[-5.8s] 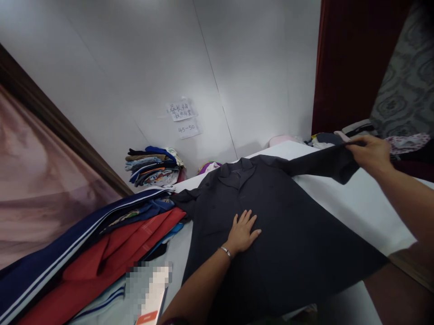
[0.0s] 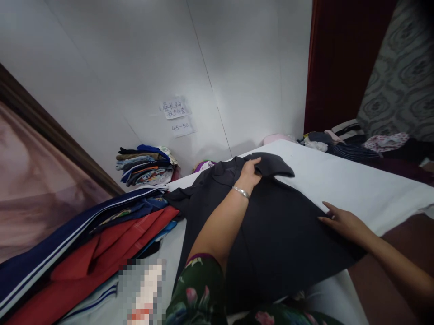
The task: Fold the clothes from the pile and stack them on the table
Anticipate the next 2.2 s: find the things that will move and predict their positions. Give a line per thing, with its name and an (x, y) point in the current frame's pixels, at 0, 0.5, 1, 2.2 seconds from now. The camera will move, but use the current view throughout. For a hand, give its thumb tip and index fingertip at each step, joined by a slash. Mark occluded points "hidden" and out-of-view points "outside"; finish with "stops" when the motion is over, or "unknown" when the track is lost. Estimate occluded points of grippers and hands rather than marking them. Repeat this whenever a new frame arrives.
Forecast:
dark gray collared jacket: (254, 230) (263, 229) (239, 228) (240, 234)
left hand: (262, 159)/(261, 157) (233, 133)/(234, 130) unknown
right hand: (320, 215)/(321, 203) (297, 221)/(289, 207) (263, 250)/(251, 234) (245, 230)/(244, 214)

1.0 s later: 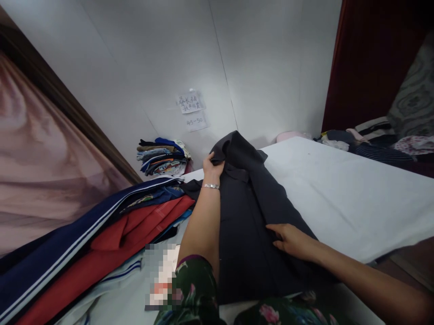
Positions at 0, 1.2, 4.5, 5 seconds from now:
dark gray collared jacket: (252, 221) (253, 227) (243, 214) (247, 221)
right hand: (277, 244)/(265, 228) (258, 224)/(257, 209) (251, 174)/(252, 171) (273, 228)/(268, 216)

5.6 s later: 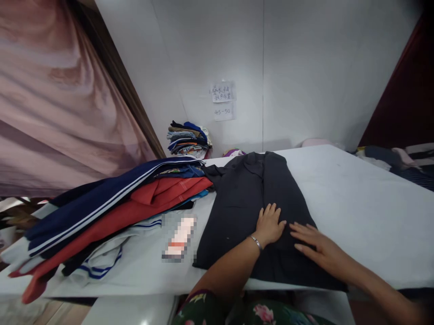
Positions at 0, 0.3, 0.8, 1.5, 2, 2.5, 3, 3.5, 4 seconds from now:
dark gray collared jacket: (258, 212) (258, 212) (258, 212) (261, 207) (261, 207) (260, 206) (257, 200) (262, 206) (262, 210)
left hand: (286, 222)/(281, 209) (288, 223)/(281, 209) (253, 193)/(251, 190) (216, 183)/(212, 183) (215, 179)/(208, 178) (216, 172)/(212, 171) (224, 147)/(228, 145) (259, 213)/(265, 211) (217, 222)/(214, 211)
right hand: (295, 246)/(285, 233) (271, 185)/(272, 175) (270, 195)/(270, 190) stops

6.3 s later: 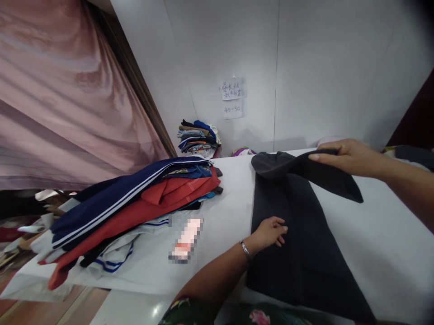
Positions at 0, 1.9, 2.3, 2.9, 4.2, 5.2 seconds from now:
dark gray collared jacket: (295, 221) (285, 210) (281, 208) (280, 205) (282, 204) (288, 219)
left hand: (286, 229)/(286, 223) (261, 169)/(260, 166) (261, 168)/(258, 162) (264, 172)/(261, 167) (283, 207)/(277, 194) (260, 223)/(248, 214)
right hand: (307, 162)/(315, 166) (272, 173)/(269, 174) (275, 162)/(275, 165) (275, 162)/(275, 164) (266, 172)/(268, 167) (326, 232)/(322, 225)

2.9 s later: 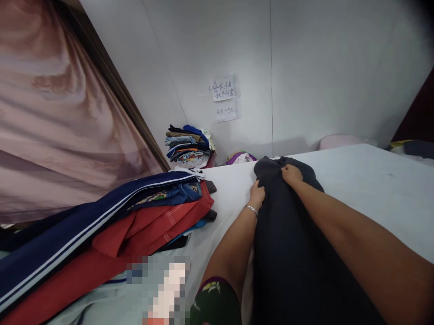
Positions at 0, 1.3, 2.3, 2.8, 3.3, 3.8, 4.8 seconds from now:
dark gray collared jacket: (295, 235) (300, 237) (316, 269) (317, 285) (277, 287) (270, 262) (337, 283)
left hand: (269, 187)/(264, 179) (304, 243)/(291, 220) (275, 283)/(254, 256) outside/(271, 286) outside/(224, 291) outside/(227, 295) (233, 249)/(241, 229)
right hand: (281, 172)/(281, 174) (272, 187)/(272, 180) (386, 301)/(368, 276) outside/(346, 316) (331, 269)/(322, 266) (316, 183)/(311, 184) outside

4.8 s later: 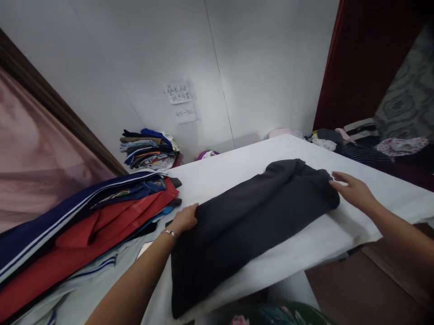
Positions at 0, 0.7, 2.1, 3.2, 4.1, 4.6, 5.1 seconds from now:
left hand: (193, 220)/(200, 207) (202, 210)/(201, 214) (214, 242)/(214, 231) (205, 278)/(216, 261) (197, 247)/(205, 237) (198, 236)/(198, 225) (204, 235)/(202, 223)
right hand: (327, 182)/(328, 175) (283, 166)/(285, 163) (321, 213)/(312, 205) (321, 216)/(306, 203) (268, 206)/(257, 202) (262, 178)/(256, 173) (276, 171)/(278, 168)

